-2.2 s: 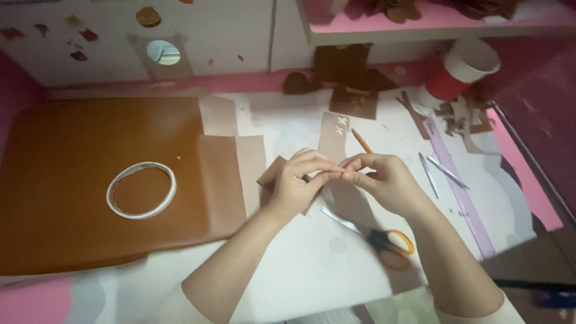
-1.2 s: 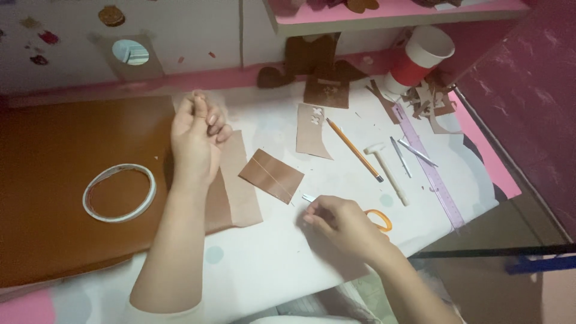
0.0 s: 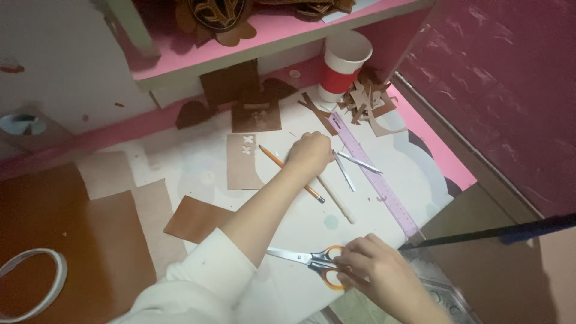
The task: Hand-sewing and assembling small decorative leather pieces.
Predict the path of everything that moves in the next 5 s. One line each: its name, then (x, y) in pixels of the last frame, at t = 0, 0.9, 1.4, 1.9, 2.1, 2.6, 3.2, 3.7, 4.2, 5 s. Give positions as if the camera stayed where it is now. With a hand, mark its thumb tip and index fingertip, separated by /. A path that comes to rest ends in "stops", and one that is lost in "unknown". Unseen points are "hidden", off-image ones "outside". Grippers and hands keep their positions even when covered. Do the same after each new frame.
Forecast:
orange-handled scissors: (317, 261) (379, 163) (368, 146) (374, 168) (383, 166) (388, 164) (371, 217) (375, 223) (367, 208) (368, 189)
sewing needle with thread: (269, 251) (269, 251) (269, 251) (285, 229) (289, 221) (287, 216) stops
left hand: (331, 156)/(325, 157) (330, 155)/(328, 157) (320, 142)/(318, 145) (289, 133)/(290, 137) (271, 151)/(278, 159) (279, 185)/(282, 189) (277, 185)/(284, 188) (277, 185)/(282, 191) (276, 192)/(280, 198) (252, 192)/(260, 193)
right hand: (341, 279)/(338, 266) (370, 172)/(380, 156) (365, 160)/(371, 148) (361, 175)/(372, 167) (376, 178)/(387, 170) (391, 181)/(395, 164) (370, 222)/(377, 249) (381, 220)/(386, 252) (366, 208)/(378, 234) (375, 210)/(393, 200)

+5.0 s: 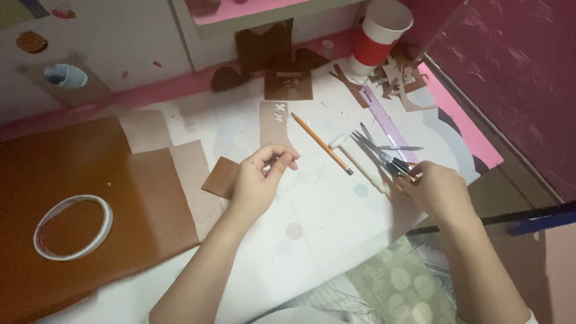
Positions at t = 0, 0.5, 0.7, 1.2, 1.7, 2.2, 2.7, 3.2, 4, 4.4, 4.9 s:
orange-handled scissors: (392, 165) (354, 162) (336, 169) stops
orange pencil: (321, 143) (321, 143) (313, 147) (303, 148) stops
small white mallet: (360, 165) (360, 165) (348, 150) (365, 143) (314, 143) stops
sewing needle with thread: (314, 185) (317, 184) (315, 184) (320, 166) (321, 166) (322, 166) (323, 167) (322, 167) hidden hidden hidden
left hand: (289, 154)/(295, 156) (290, 155)/(295, 156) (286, 152)/(292, 153) (272, 144)/(280, 144) (285, 147)/(290, 147) (276, 147)/(284, 150) (268, 144)/(275, 147) (273, 156)/(278, 158) (232, 142)/(272, 109) (237, 142)/(286, 121) (288, 169)/(288, 162)
right hand: (399, 185)/(416, 177) (361, 167)/(370, 162) (360, 162)/(365, 162) (375, 156)/(377, 157) (334, 153)/(336, 150) (305, 164)/(306, 160) (336, 160)/(338, 156) (362, 144)/(363, 140) (295, 183)/(294, 180) (289, 175)/(284, 165) (296, 170)/(297, 162)

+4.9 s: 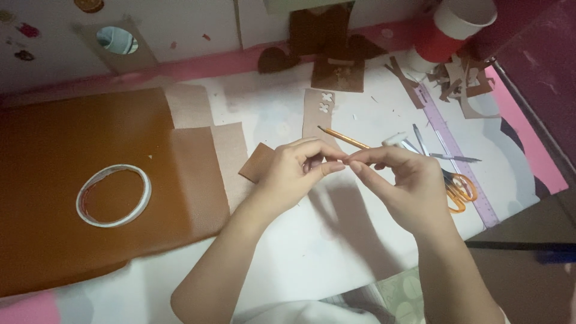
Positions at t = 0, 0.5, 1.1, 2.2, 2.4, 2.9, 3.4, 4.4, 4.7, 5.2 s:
sewing needle with thread: hidden hidden (364, 166) hidden hidden hidden hidden hidden hidden (380, 215)
left hand: (343, 168)/(343, 160) (348, 159)/(348, 153) (338, 149)/(338, 144) (347, 162)/(349, 160) (351, 167)/(350, 164) (346, 179)/(350, 166) (351, 191)/(353, 184) (187, 94)/(192, 91) (232, 118)/(224, 98) (354, 192)/(355, 189)
right hand: (352, 170)/(354, 161) (352, 164)/(354, 161) (390, 154)/(397, 152) (348, 160)/(350, 154) (351, 163)/(353, 157) (345, 187)/(346, 185) (345, 198)/(348, 198) (403, 211)/(398, 211) (398, 208)/(393, 205) (371, 191)/(368, 177)

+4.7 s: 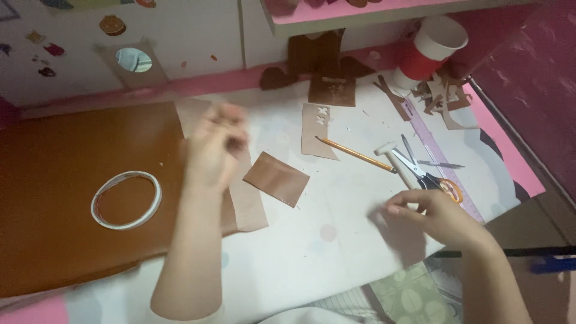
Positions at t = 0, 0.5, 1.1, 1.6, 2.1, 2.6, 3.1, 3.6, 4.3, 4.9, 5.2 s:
sewing needle with thread: hidden (373, 213) (368, 212) (379, 218) hidden hidden hidden (372, 214) (372, 213) (338, 201) hidden
left hand: (238, 130)/(231, 112) (349, 192)/(350, 191) (352, 196)/(352, 192) (344, 188)/(347, 182) (343, 191)/(346, 184) (346, 196)/(351, 192) (343, 185)/(346, 184) (344, 189)/(346, 186) (341, 179)/(343, 177) (288, 261)/(290, 259) (283, 230)/(293, 220)
right hand: (391, 212)/(386, 210) (365, 192)/(361, 179) (352, 191)/(356, 190) (367, 173)/(357, 171) (356, 190)/(358, 187) (356, 182)/(356, 175) (353, 198)/(355, 196) (357, 190)/(369, 191) (381, 209)/(378, 210) (366, 142)/(370, 155) (366, 141)/(360, 146)

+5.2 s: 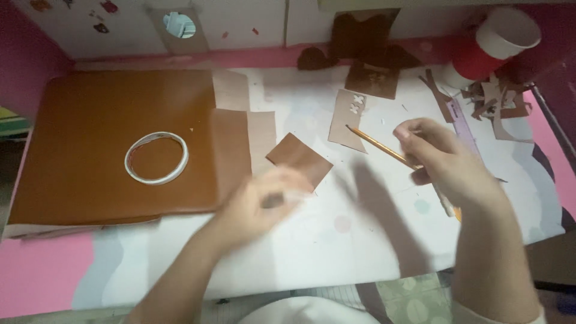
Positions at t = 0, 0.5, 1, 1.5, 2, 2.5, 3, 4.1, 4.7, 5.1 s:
brown leather piece with flower decorations: (300, 160) (304, 167) (301, 150) (305, 157) (301, 136) (312, 125) (315, 125) (312, 163) (312, 160) (311, 151)
sewing needle with thread: hidden hidden hidden hidden hidden (335, 135) (325, 152) (317, 141) (313, 135) (334, 126)
left hand: (300, 206)/(312, 198) (297, 196)/(311, 167) (290, 130)/(304, 144) (293, 133)/(294, 129) (293, 131)/(296, 120) (300, 137)/(305, 135) (308, 147)/(310, 145) (307, 144)/(310, 141) (304, 142)/(306, 137) (300, 140)/(305, 137)
right hand: (403, 130)/(394, 136) (518, 65)/(532, 52) (315, 136)/(316, 132) (342, 112)/(322, 111) (317, 139)/(316, 134) (342, 127)/(343, 126) (342, 140)/(335, 139) (328, 139)/(328, 134) (317, 139)/(320, 135) (340, 123)/(342, 117)

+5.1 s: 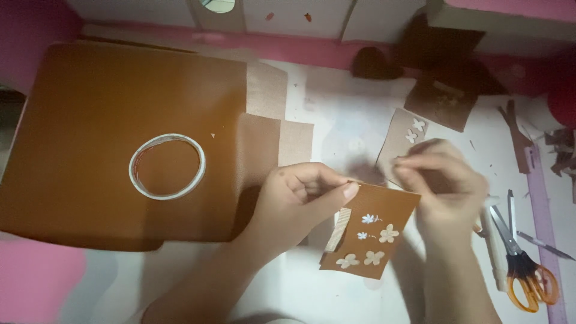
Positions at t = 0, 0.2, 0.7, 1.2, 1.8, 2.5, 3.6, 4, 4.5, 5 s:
brown leather piece with flower decorations: (367, 230) (361, 217) (355, 212) (353, 204) (353, 194) (373, 203) (374, 206) (369, 222) (360, 228) (354, 230)
sewing needle with thread: (389, 175) (408, 172) (361, 179) (359, 181) (351, 181) (378, 211) (376, 216) (373, 202) (363, 191) (360, 184)
left hand: (349, 199)/(353, 192) (343, 189)/(346, 183) (346, 190)/(351, 175) (348, 191)/(347, 183) (342, 185)/(341, 178) (361, 210)/(362, 209) (366, 217)/(370, 219) (360, 217)/(363, 202) (350, 200)/(358, 192) (352, 194)/(349, 189)
right hand: (397, 171)/(404, 166) (421, 173)/(429, 169) (371, 195)/(378, 193) (367, 195)/(372, 192) (355, 197)/(358, 180) (400, 191)/(395, 201) (391, 198)/(394, 207) (395, 195)/(393, 195) (371, 187)/(375, 189) (358, 182)/(364, 186)

